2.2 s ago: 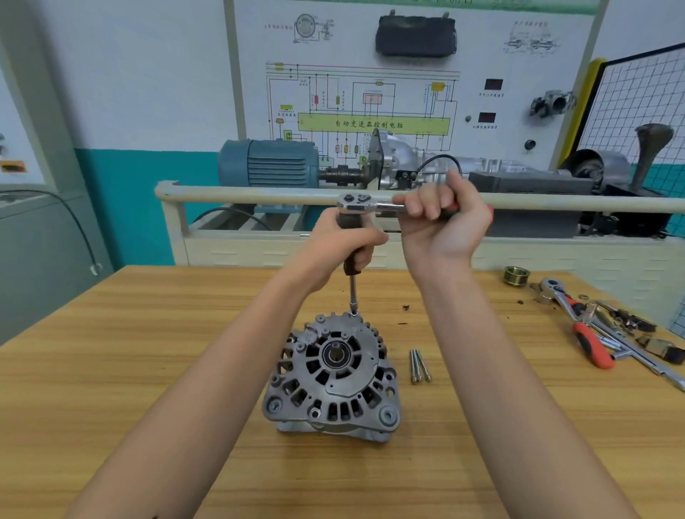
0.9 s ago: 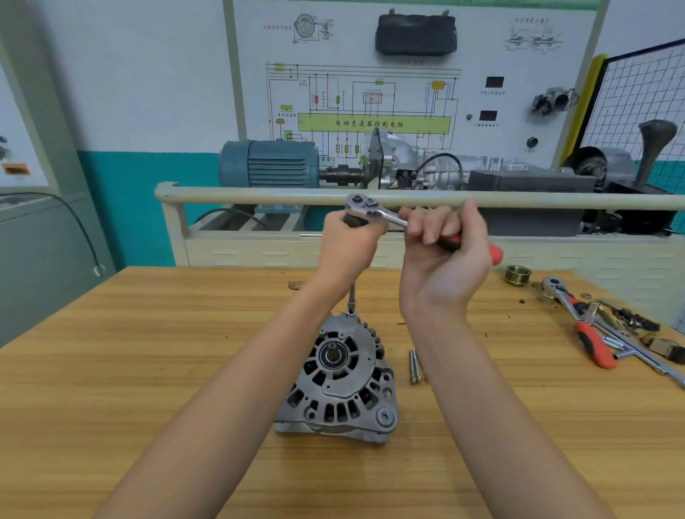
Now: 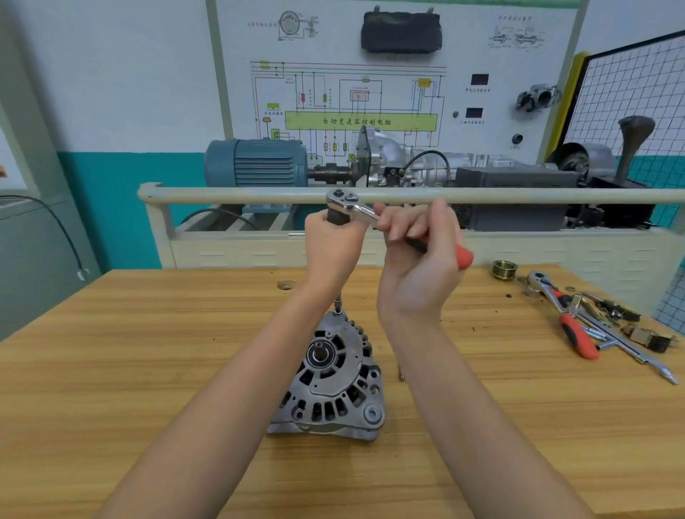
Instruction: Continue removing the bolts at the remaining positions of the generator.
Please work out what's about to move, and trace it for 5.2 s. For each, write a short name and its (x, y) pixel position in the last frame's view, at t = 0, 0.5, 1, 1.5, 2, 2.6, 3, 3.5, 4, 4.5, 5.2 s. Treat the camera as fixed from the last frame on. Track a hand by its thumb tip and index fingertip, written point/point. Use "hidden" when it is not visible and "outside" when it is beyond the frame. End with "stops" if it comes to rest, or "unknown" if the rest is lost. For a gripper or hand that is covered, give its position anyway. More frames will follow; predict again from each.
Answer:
red-handled ratchet wrench: (390, 224) (379, 195) (385, 221) (388, 209) (381, 202) (389, 228) (386, 201) (388, 223) (393, 212) (379, 202) (392, 220)
left hand: (362, 217)/(358, 229) (376, 241)/(346, 253) (355, 228)/(348, 238) (364, 230)/(347, 242) (372, 238)/(358, 253) (357, 225)/(358, 235) (388, 242)/(361, 253) (361, 225)/(361, 233) (368, 230)/(352, 243) stops
right hand: (425, 201)/(417, 232) (400, 158)/(423, 181) (418, 187)/(411, 226) (422, 173)/(428, 204) (410, 164)/(430, 187) (425, 203)/(416, 234) (408, 161)/(429, 184) (422, 192)/(413, 229) (426, 180)/(429, 209) (414, 164)/(427, 194) (430, 182)/(426, 221)

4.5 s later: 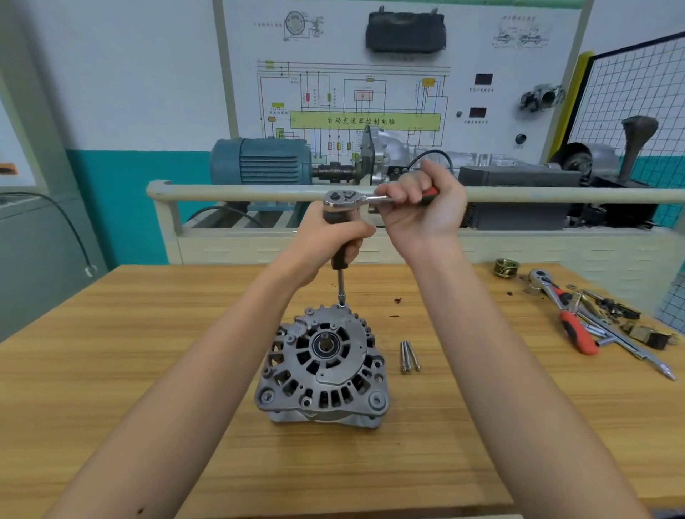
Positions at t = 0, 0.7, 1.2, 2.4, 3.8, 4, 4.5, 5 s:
red-handled ratchet wrench: (383, 198) (396, 215) (396, 215) (395, 204) (385, 220) (390, 204) (391, 223) (385, 193)
left hand: (372, 229)/(356, 238) (370, 225)/(356, 235) (365, 220)/(356, 230) (379, 233)/(364, 242) (358, 217)/(352, 229) (379, 234)/(363, 243) (360, 215)/(358, 226) (383, 223)/(360, 232)
right hand: (417, 162)/(430, 190) (432, 179)/(428, 215) (429, 185)/(425, 217) (429, 167)/(443, 198) (418, 195)/(409, 225) (424, 168)/(438, 196) (424, 202)/(415, 230) (412, 160)/(430, 183)

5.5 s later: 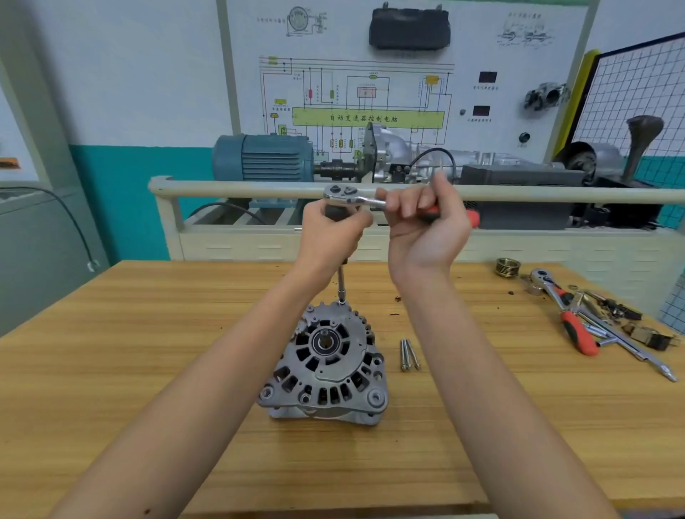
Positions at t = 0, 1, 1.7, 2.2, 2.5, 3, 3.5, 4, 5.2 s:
red-handled ratchet wrench: (394, 205) (385, 190) (388, 199) (386, 219) (394, 198) (398, 218) (385, 192) (394, 208) (392, 198)
left hand: (364, 218)/(355, 226) (385, 232)/(366, 242) (364, 230)/(354, 239) (355, 216)/(350, 227) (375, 232)/(361, 239) (363, 218)/(353, 234) (387, 228)/(364, 240) (363, 221)/(352, 229) (369, 224)/(355, 233)
right hand: (427, 168)/(419, 204) (411, 156)/(430, 177) (418, 162)/(425, 194) (420, 189)/(414, 219) (421, 162)/(431, 186) (436, 188)/(431, 217) (406, 155)/(429, 172) (428, 171)/(425, 202) (416, 164)/(421, 185)

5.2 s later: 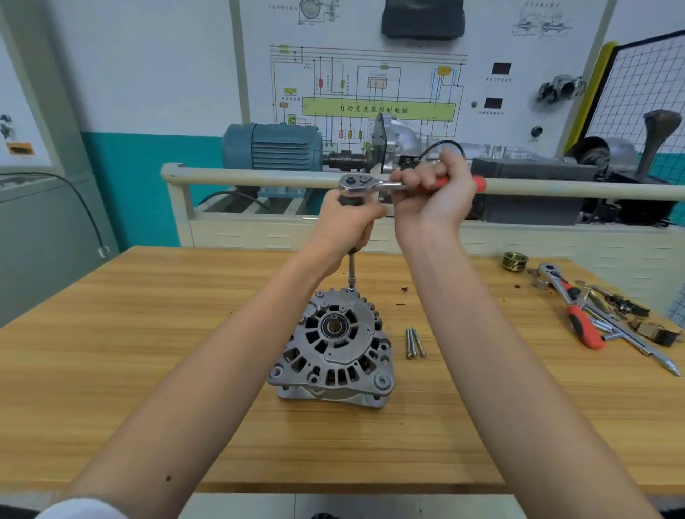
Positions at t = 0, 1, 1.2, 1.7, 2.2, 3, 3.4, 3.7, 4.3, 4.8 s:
red-handled ratchet wrench: (405, 185) (393, 205) (401, 185) (400, 199) (391, 177) (393, 182) (400, 198) (391, 178) (401, 181) (402, 203)
left hand: (380, 211)/(367, 219) (366, 206)/(372, 208) (379, 217)/(360, 224) (372, 200)/(368, 209) (392, 218)/(364, 229) (393, 217)/(373, 230) (372, 208)/(366, 215) (396, 216)/(376, 226) (382, 211)/(367, 217) (369, 202)/(371, 209)
right hand: (429, 151)/(435, 172) (426, 177)/(417, 205) (430, 149)/(434, 176) (434, 171)/(425, 198) (412, 141)/(433, 158) (418, 145)/(435, 163) (431, 161)/(431, 189) (409, 141)/(432, 157) (427, 145)/(436, 167) (437, 173)/(430, 200)

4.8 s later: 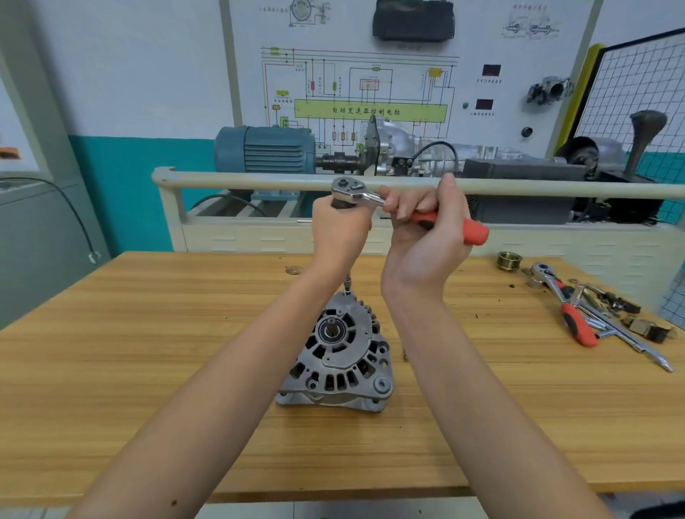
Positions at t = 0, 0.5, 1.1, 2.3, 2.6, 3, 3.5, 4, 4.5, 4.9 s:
red-handled ratchet wrench: (398, 207) (387, 178) (385, 183) (392, 212) (394, 188) (406, 198) (386, 181) (398, 213) (405, 186) (409, 204)
left hand: (364, 206)/(367, 213) (384, 212)/(364, 225) (385, 227)/(362, 234) (366, 209)/(358, 221) (373, 224)/(355, 231) (376, 218)/(363, 227) (383, 226)/(360, 236) (374, 204)/(377, 218) (387, 221)/(368, 234) (376, 215)/(363, 224)
right hand: (432, 176)/(426, 204) (410, 144)/(429, 160) (412, 145)/(429, 164) (428, 181)/(420, 212) (419, 151)/(424, 175) (435, 164)/(437, 188) (409, 143)/(429, 161) (430, 179)/(422, 209) (422, 154)/(439, 172) (441, 169)/(437, 198)

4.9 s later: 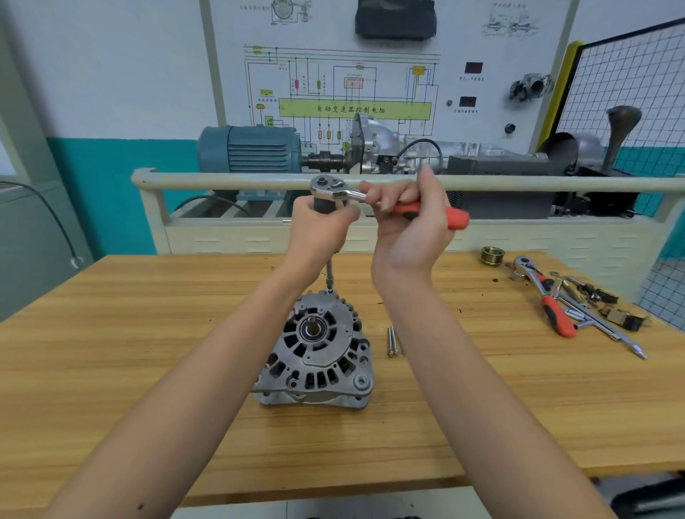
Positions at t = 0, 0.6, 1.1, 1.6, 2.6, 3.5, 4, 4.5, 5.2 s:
red-handled ratchet wrench: (381, 201) (364, 208) (363, 178) (358, 203) (377, 182) (364, 176) (370, 209) (370, 181) (364, 180)
left hand: (353, 213)/(339, 222) (346, 206)/(342, 213) (364, 220)/(339, 232) (343, 207)/(340, 216) (357, 216)/(341, 223) (363, 215)/(350, 223) (353, 201)/(347, 212) (355, 218)/(338, 226) (371, 226)/(344, 236)
right hand: (412, 165)/(407, 194) (397, 181)/(383, 209) (385, 143)/(402, 162) (385, 164)/(378, 195) (397, 147)/(404, 167) (387, 141)/(405, 158) (402, 177)/(395, 207) (388, 145)/(399, 165) (380, 141)/(400, 156)

